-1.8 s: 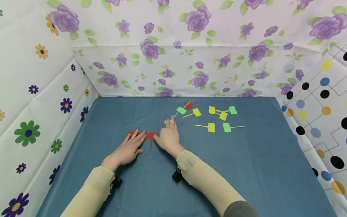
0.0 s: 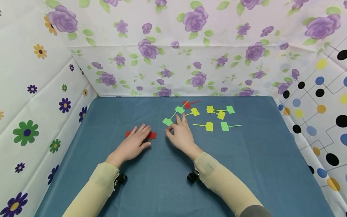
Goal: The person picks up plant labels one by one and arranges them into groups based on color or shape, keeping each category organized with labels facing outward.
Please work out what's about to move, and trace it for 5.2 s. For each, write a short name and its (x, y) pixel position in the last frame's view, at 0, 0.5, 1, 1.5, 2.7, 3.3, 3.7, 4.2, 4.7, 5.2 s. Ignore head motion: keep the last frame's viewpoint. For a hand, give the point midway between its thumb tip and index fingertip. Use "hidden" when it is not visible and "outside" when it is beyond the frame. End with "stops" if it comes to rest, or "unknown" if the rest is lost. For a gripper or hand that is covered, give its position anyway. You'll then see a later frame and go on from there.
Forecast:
green plant label: (179, 110) (179, 110) (179, 110) (179, 110) (173, 107) stops
left hand: (150, 136) (152, 140) stops
right hand: (165, 131) (173, 133) (174, 132) (178, 121) (170, 114) (170, 111) (168, 111) (184, 104) stops

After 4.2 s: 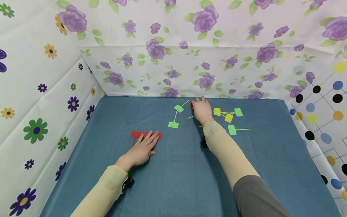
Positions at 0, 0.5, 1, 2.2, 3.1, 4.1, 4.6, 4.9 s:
red plant label: (192, 105) (192, 105) (193, 105) (193, 107) (186, 124) (166, 133) (166, 138) (166, 138)
right hand: (190, 105) (191, 104) (191, 104) (193, 105) (186, 120) (168, 133) (169, 137) (170, 137)

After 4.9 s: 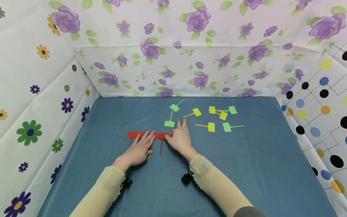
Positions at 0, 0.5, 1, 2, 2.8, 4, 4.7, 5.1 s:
right hand: (167, 136) (167, 137) (166, 136) (167, 133) (177, 131) (189, 134) (219, 128) (225, 123)

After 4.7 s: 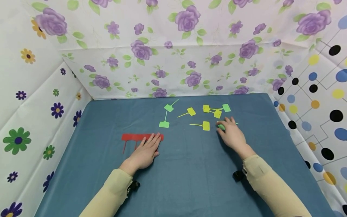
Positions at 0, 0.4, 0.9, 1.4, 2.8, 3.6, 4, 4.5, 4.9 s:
green plant label: (221, 127) (221, 127) (221, 125) (221, 125) (228, 126) (209, 130) (197, 133) (181, 134) (174, 135)
right hand: (214, 126) (219, 122) (218, 123) (218, 124) (228, 125) (210, 131) (199, 132) (184, 134) (176, 136)

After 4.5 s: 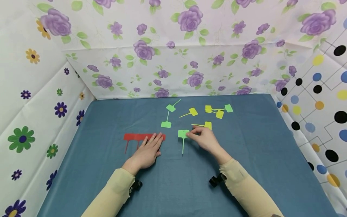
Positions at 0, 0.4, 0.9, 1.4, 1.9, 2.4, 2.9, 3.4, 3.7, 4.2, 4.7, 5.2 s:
green plant label: (183, 134) (176, 135) (173, 136) (171, 137) stops
right hand: (186, 134) (178, 136) (174, 137) (173, 137) (174, 139) (174, 139) (173, 139) (174, 138) (173, 137) (174, 134) (176, 130) (175, 127)

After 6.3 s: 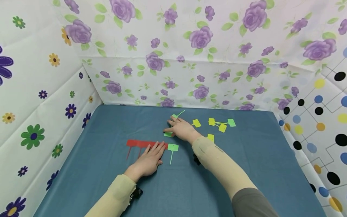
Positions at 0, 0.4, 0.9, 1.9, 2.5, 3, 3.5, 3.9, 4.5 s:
green plant label: (169, 134) (169, 134) (168, 134) (167, 135) (170, 136) (171, 136) (179, 137) (185, 139) (191, 142)
right hand: (165, 133) (166, 133) (166, 131) (166, 135) (169, 136) (170, 136) (175, 133) (181, 132) (187, 140)

